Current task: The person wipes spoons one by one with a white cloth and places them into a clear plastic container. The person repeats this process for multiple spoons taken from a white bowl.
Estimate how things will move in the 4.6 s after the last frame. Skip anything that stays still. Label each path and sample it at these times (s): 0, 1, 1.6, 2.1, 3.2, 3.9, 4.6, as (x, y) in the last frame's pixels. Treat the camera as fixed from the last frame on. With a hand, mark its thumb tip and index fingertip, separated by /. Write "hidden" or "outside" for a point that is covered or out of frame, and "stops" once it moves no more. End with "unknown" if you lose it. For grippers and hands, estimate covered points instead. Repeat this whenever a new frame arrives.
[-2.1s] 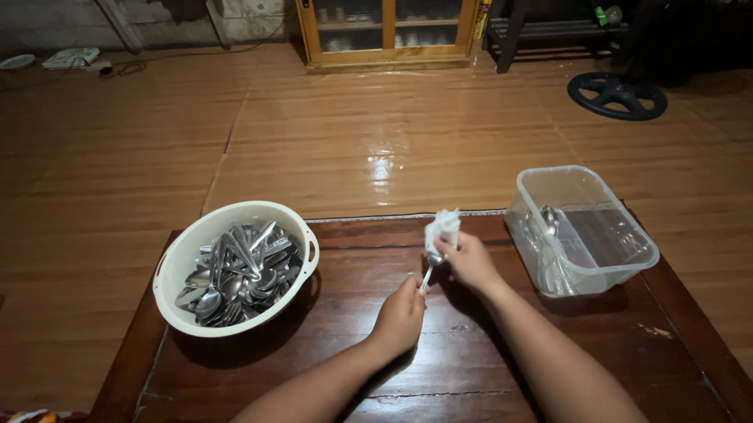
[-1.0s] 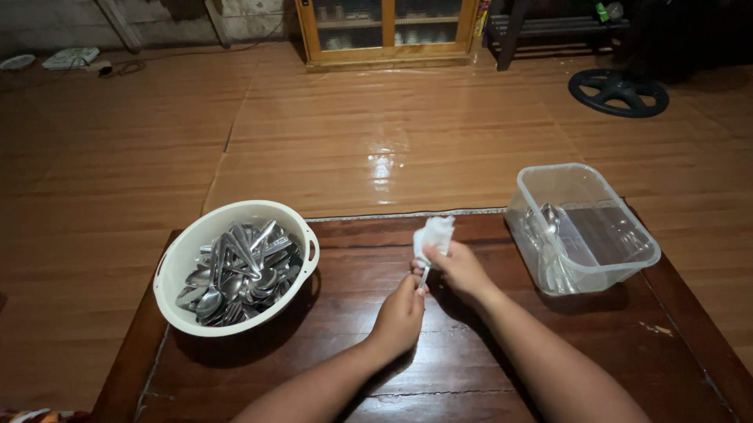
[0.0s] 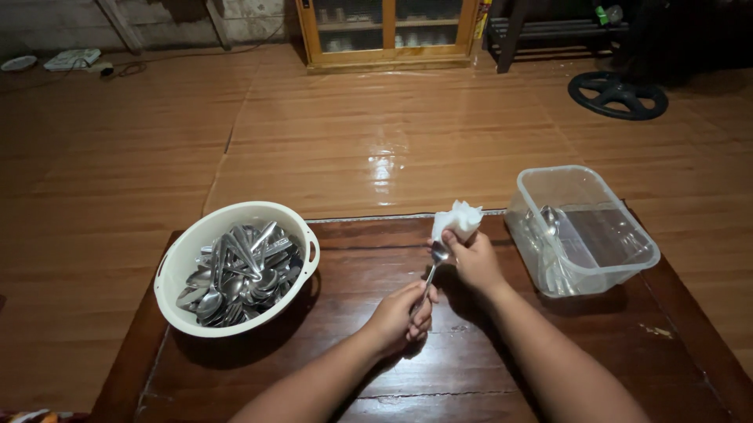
white cloth: (458, 221) (448, 250) (426, 242) (429, 241) (435, 234) (435, 238) (430, 248)
metal spoon: (429, 277) (415, 269) (420, 271) (420, 271) (421, 269) (423, 271) (420, 275)
left hand: (421, 283)/(432, 298) (410, 280)/(405, 291) (417, 283)/(422, 297) (417, 282)/(421, 296) (416, 285)/(420, 299) stops
right hand: (445, 236)/(439, 234) (435, 259)/(435, 235) (434, 240)/(427, 256) (421, 251)/(431, 243) (432, 244)/(437, 232) (435, 248)/(437, 229) (428, 251)/(433, 255)

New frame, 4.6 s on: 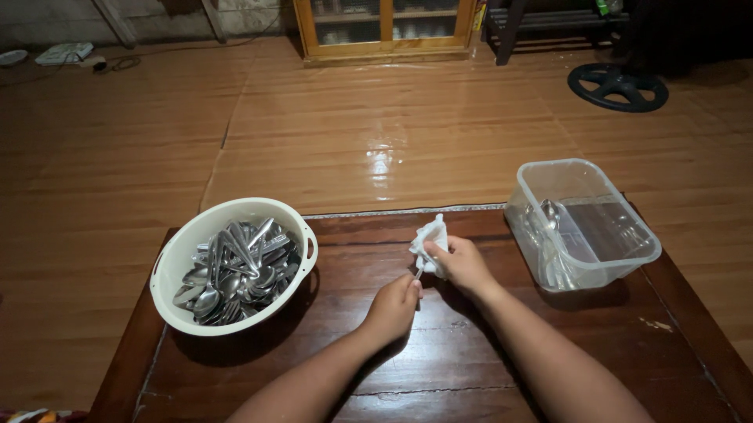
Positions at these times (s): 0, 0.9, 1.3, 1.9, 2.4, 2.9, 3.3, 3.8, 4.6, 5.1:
white cloth: (429, 243) (462, 224) (416, 251) (419, 248) (416, 251) (416, 250) (418, 248) (414, 251) (438, 238) (450, 223)
metal spoon: (420, 270) (438, 265) (421, 244) (426, 227) (418, 227) (419, 226) (425, 225) (414, 225) (435, 247) (438, 258)
left hand: (417, 284)/(420, 299) (427, 290)/(434, 300) (416, 284)/(427, 295) (422, 288)/(429, 300) (419, 285)/(425, 297) (417, 283)/(423, 297) (415, 282)/(421, 294) (415, 283)/(422, 297) (427, 295)/(429, 309) (432, 305)/(430, 318)
right hand: (428, 246)/(432, 251) (453, 226)/(453, 231) (410, 256)/(415, 262) (421, 247)/(425, 256) (419, 259)/(413, 264) (418, 261)/(412, 264) (420, 258)/(414, 259) (417, 262)/(412, 263) (437, 243)/(429, 244) (449, 226)/(440, 225)

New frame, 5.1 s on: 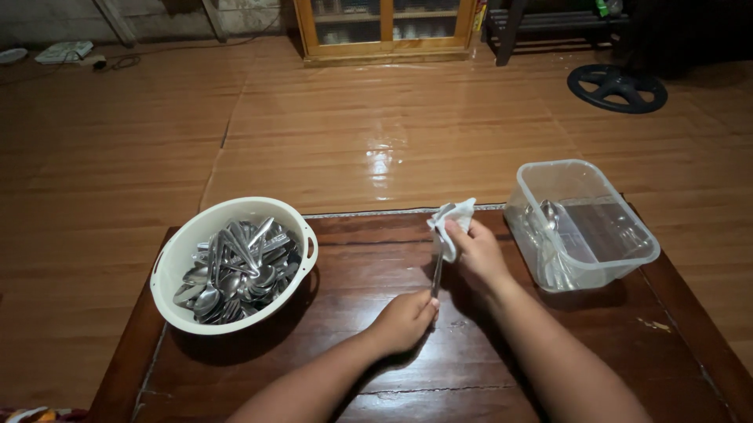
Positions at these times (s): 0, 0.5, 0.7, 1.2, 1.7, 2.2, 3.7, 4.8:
white cloth: (452, 223) (459, 216) (460, 219) (469, 215) (462, 221) (443, 235) (418, 247) (452, 224)
metal spoon: (439, 257) (443, 260) (446, 259) (448, 260) (445, 260) (440, 253) (423, 231) (454, 236)
left hand: (433, 304)/(431, 318) (430, 307)/(423, 318) (431, 307)/(423, 319) (433, 308)/(426, 323) (431, 300)/(427, 315) (431, 300)/(429, 315) (422, 288)/(426, 305) (435, 296)/(429, 306)
right hand: (451, 226)/(441, 225) (457, 229)/(454, 210) (462, 222)/(452, 222) (467, 221)/(460, 223) (463, 222)/(453, 224) (448, 230)/(430, 234) (418, 250)/(421, 260) (455, 243)/(451, 229)

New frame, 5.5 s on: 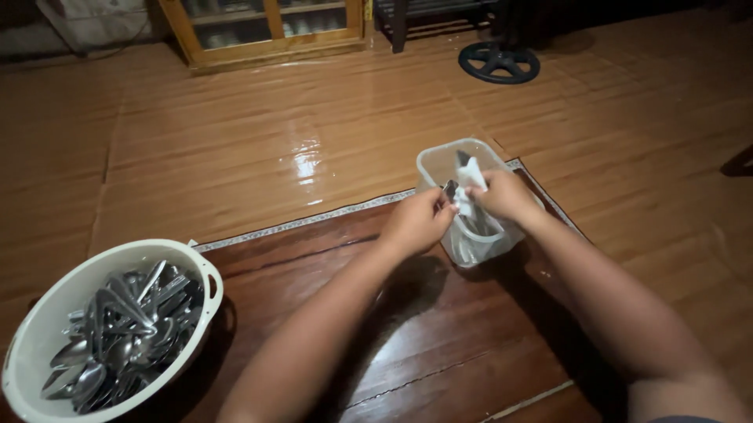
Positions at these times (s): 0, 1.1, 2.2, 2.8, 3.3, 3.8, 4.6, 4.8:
white cloth: (469, 186) (356, 189) (160, 310) (166, 307) (171, 304) (187, 296) (255, 250) (295, 232)
metal spoon: hidden hidden hidden hidden hidden hidden (124, 251) (223, 240)
left hand: (450, 214)/(442, 214) (185, 280)/(180, 271) (98, 316)/(110, 309) (125, 297)/(138, 295) (135, 310)/(138, 300) (132, 312)/(136, 309) (100, 277)/(101, 279) (206, 277)/(209, 274)
right hand: (468, 193)/(473, 188) (368, 200)/(362, 187) (169, 318)/(167, 308) (175, 312)/(175, 306) (174, 306)/(172, 300) (188, 289)/(182, 296) (269, 235)/(252, 231) (310, 221)/(289, 213)

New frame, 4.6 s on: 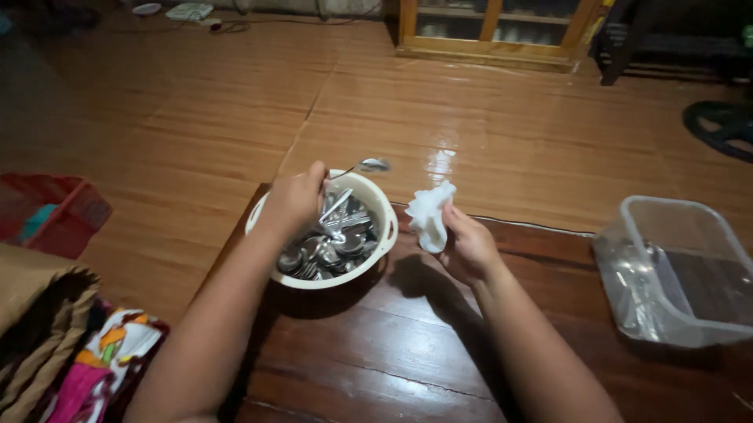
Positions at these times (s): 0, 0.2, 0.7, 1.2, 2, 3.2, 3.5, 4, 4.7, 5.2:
white cloth: (429, 215) (474, 215) (532, 222) (538, 235) (530, 240) (519, 237) (535, 234) (522, 234) (519, 243) (519, 243)
metal spoon: (347, 172) (424, 194) (516, 241) (512, 265) (510, 269) (498, 263) stops
left hand: (327, 184)/(324, 185) (400, 217)/(400, 216) (496, 267)/(497, 262) (498, 277)/(499, 279) (495, 282)/(496, 284) (487, 275)/(488, 275) stops
right hand: (449, 208)/(433, 198) (494, 210)/(474, 196) (541, 240)/(533, 232) (528, 235)/(537, 232) (516, 236)/(528, 233) (512, 243)/(513, 248) (516, 245)/(528, 234) (514, 238)/(509, 242) (525, 232)/(521, 240) (521, 235)/(521, 240)

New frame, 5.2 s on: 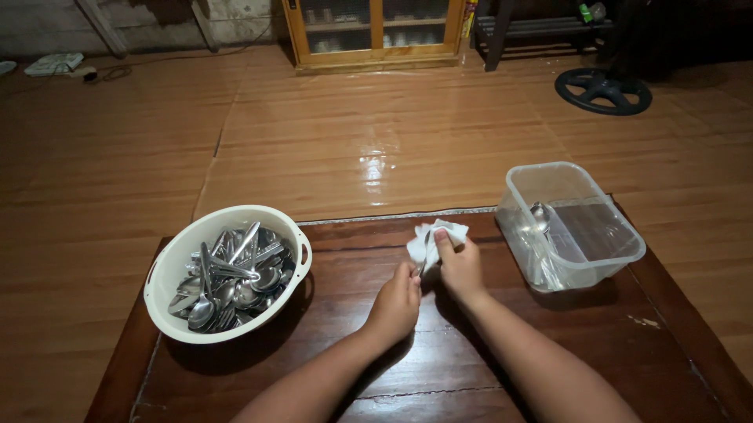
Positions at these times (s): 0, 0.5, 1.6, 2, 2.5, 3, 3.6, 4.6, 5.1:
white cloth: (434, 241) (440, 239) (453, 234) (455, 229) (451, 230) (451, 233) (434, 241) (447, 236) (457, 230)
right hand: (434, 234)/(436, 238) (439, 227)/(440, 233) (433, 228)/(443, 229) (429, 229)/(443, 224) (431, 229)/(443, 221) (429, 229)/(445, 225) (424, 244)/(430, 222) (435, 235)/(436, 235) (445, 227)/(441, 230)

